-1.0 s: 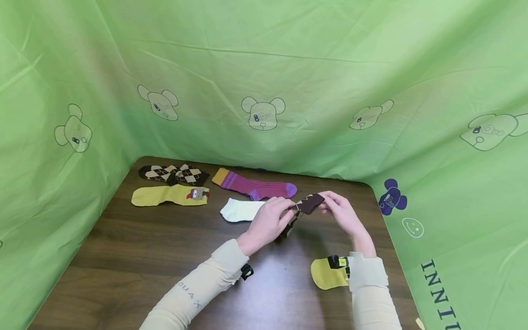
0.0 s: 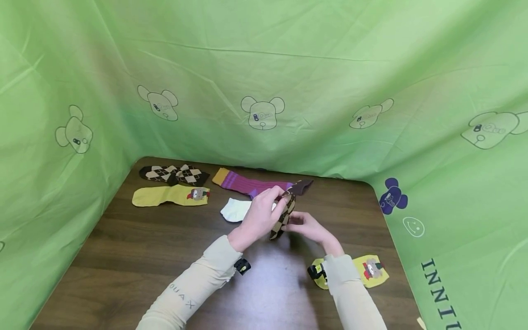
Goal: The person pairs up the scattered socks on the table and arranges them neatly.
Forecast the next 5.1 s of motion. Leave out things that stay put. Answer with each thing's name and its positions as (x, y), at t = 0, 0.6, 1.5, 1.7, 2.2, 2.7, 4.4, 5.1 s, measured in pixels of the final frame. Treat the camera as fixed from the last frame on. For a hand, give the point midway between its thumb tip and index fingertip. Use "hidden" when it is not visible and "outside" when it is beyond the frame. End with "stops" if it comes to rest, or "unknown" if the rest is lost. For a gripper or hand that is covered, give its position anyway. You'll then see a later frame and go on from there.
brown argyle sock: (285, 210) (280, 212) (262, 209) (260, 209) (255, 215) (252, 222) (250, 240) (249, 239)
left hand: (292, 200) (278, 185) (245, 187) (237, 189) (224, 202) (216, 215) (216, 231) (216, 232)
right hand: (288, 225) (288, 226) (295, 230) (297, 228) (298, 225) (297, 225) (293, 230) (297, 234)

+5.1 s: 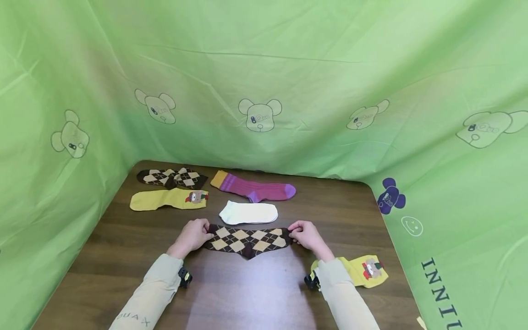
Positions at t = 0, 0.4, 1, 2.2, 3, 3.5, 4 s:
brown argyle sock: (248, 241) (249, 241) (240, 229) stops
brown argyle sock: (172, 178) (172, 178) (172, 178) (172, 175) (173, 177) (172, 184) (174, 193)
yellow sock with cartoon figure: (168, 199) (168, 199) (168, 199) (168, 199) (173, 201) (170, 211) (171, 222)
left hand: (215, 235) (214, 235) (205, 205) (180, 187) (186, 196) (184, 206) (184, 214)
right hand: (296, 236) (300, 236) (297, 224) (293, 214) (288, 208) (265, 197) (236, 199)

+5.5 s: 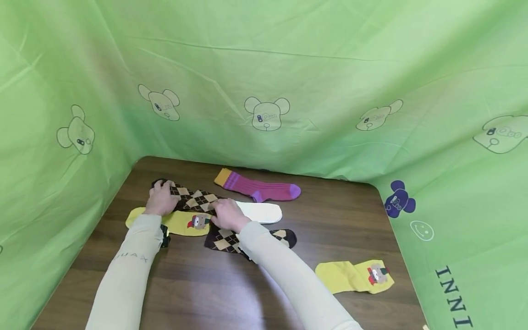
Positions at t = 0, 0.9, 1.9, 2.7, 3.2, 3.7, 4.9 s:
brown argyle sock: (187, 199) (188, 201) (194, 192) (206, 186) (216, 185) (223, 182) (242, 174)
left hand: (177, 190) (168, 191) (168, 177) (181, 177) (193, 179) (204, 180) (224, 166)
right hand: (214, 212) (223, 205) (230, 191) (243, 180) (253, 173) (256, 166) (256, 162)

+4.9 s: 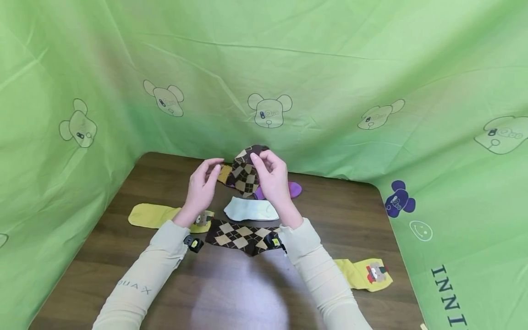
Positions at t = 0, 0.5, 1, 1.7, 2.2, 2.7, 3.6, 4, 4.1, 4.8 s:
brown argyle sock: (243, 171) (238, 173) (239, 176) (240, 180) (241, 188) (231, 192) (237, 190) (241, 192) (243, 193) (248, 203)
left hand: (226, 163) (238, 163) (238, 164) (240, 165) (233, 165) (237, 166) (224, 167) (220, 177) (220, 181) (217, 202)
right hand: (258, 159) (255, 161) (261, 156) (250, 177) (252, 185) (243, 206) (264, 206) (275, 200) (280, 199) (293, 199)

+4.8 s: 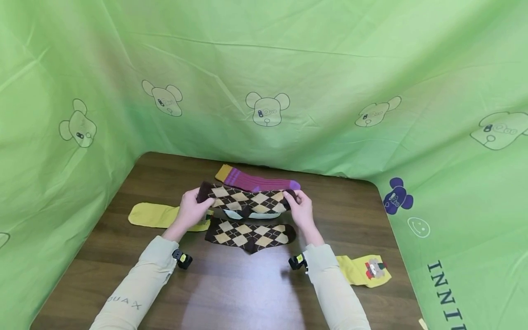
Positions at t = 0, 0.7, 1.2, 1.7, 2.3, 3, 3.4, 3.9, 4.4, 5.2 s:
brown argyle sock: (247, 201) (247, 211) (248, 221) (250, 232) (251, 234) (254, 233) (255, 233) (253, 237) (259, 234) (259, 234)
left hand: (216, 200) (213, 209) (218, 214) (217, 224) (216, 231) (219, 228) (221, 230) (222, 226) (216, 219) (190, 202)
right hand: (292, 196) (294, 201) (296, 212) (294, 226) (293, 228) (297, 231) (299, 231) (297, 233) (301, 223) (283, 205)

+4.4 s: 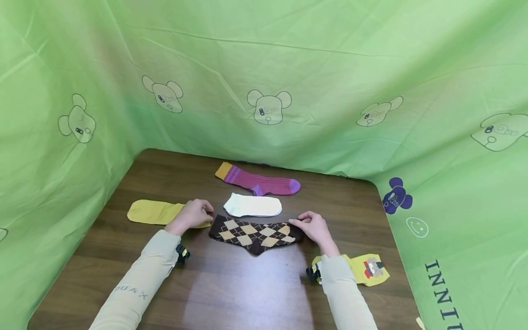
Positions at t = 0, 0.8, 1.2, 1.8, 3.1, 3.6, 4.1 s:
yellow sock with cartoon figure: (168, 214) (168, 214) (168, 214) (168, 214) (175, 219) (179, 214) (188, 215)
left hand: (216, 216) (190, 200) (170, 197) (149, 204) (150, 216) (161, 216) (174, 222)
right hand: (301, 222) (283, 203) (255, 204) (220, 211) (206, 223) (205, 212) (214, 204)

